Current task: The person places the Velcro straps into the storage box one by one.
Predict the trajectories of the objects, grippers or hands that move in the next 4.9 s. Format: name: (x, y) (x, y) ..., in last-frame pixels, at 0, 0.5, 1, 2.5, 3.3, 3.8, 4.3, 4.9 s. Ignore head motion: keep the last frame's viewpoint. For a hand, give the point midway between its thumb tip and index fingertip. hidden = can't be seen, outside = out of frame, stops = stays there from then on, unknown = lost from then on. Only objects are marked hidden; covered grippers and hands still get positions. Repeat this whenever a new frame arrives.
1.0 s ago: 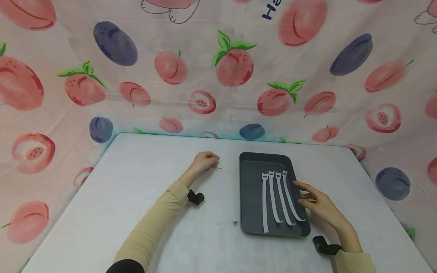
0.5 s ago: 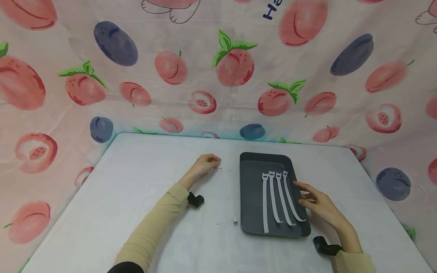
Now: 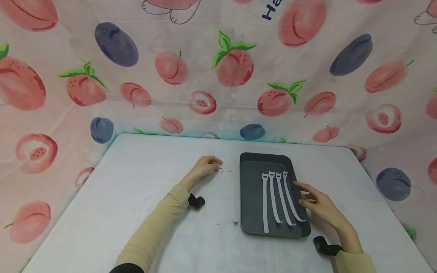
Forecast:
white Velcro strap: (221, 196) (221, 195) (220, 194) (222, 196) (224, 194) (228, 193) (243, 187) (252, 182)
left hand: (221, 164) (221, 165) (222, 164) (224, 170) (229, 165) (238, 160) (251, 153) (262, 149)

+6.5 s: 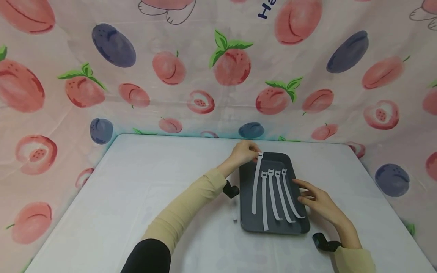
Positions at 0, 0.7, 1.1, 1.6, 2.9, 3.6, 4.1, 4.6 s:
white Velcro strap: (255, 183) (255, 188) (258, 191) stops
left hand: (260, 154) (258, 160) (258, 162) (258, 162) (249, 154) (233, 155) (227, 162) (226, 164)

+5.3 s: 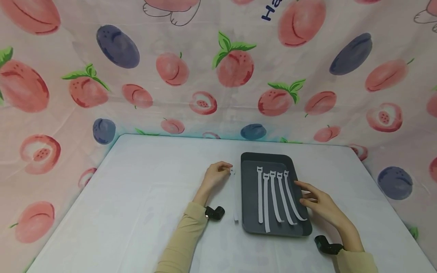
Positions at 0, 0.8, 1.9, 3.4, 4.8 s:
white Velcro strap: (236, 196) (235, 195) (235, 193) (237, 194) (245, 195)
left hand: (231, 168) (231, 168) (234, 166) (240, 163) (248, 161)

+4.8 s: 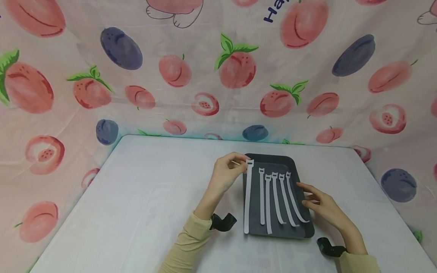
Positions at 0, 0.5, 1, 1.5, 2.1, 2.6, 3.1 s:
white Velcro strap: (247, 196) (255, 196) (253, 190) (253, 193) (252, 197) stops
left hand: (250, 162) (256, 161) (254, 159) (255, 165) (253, 171) stops

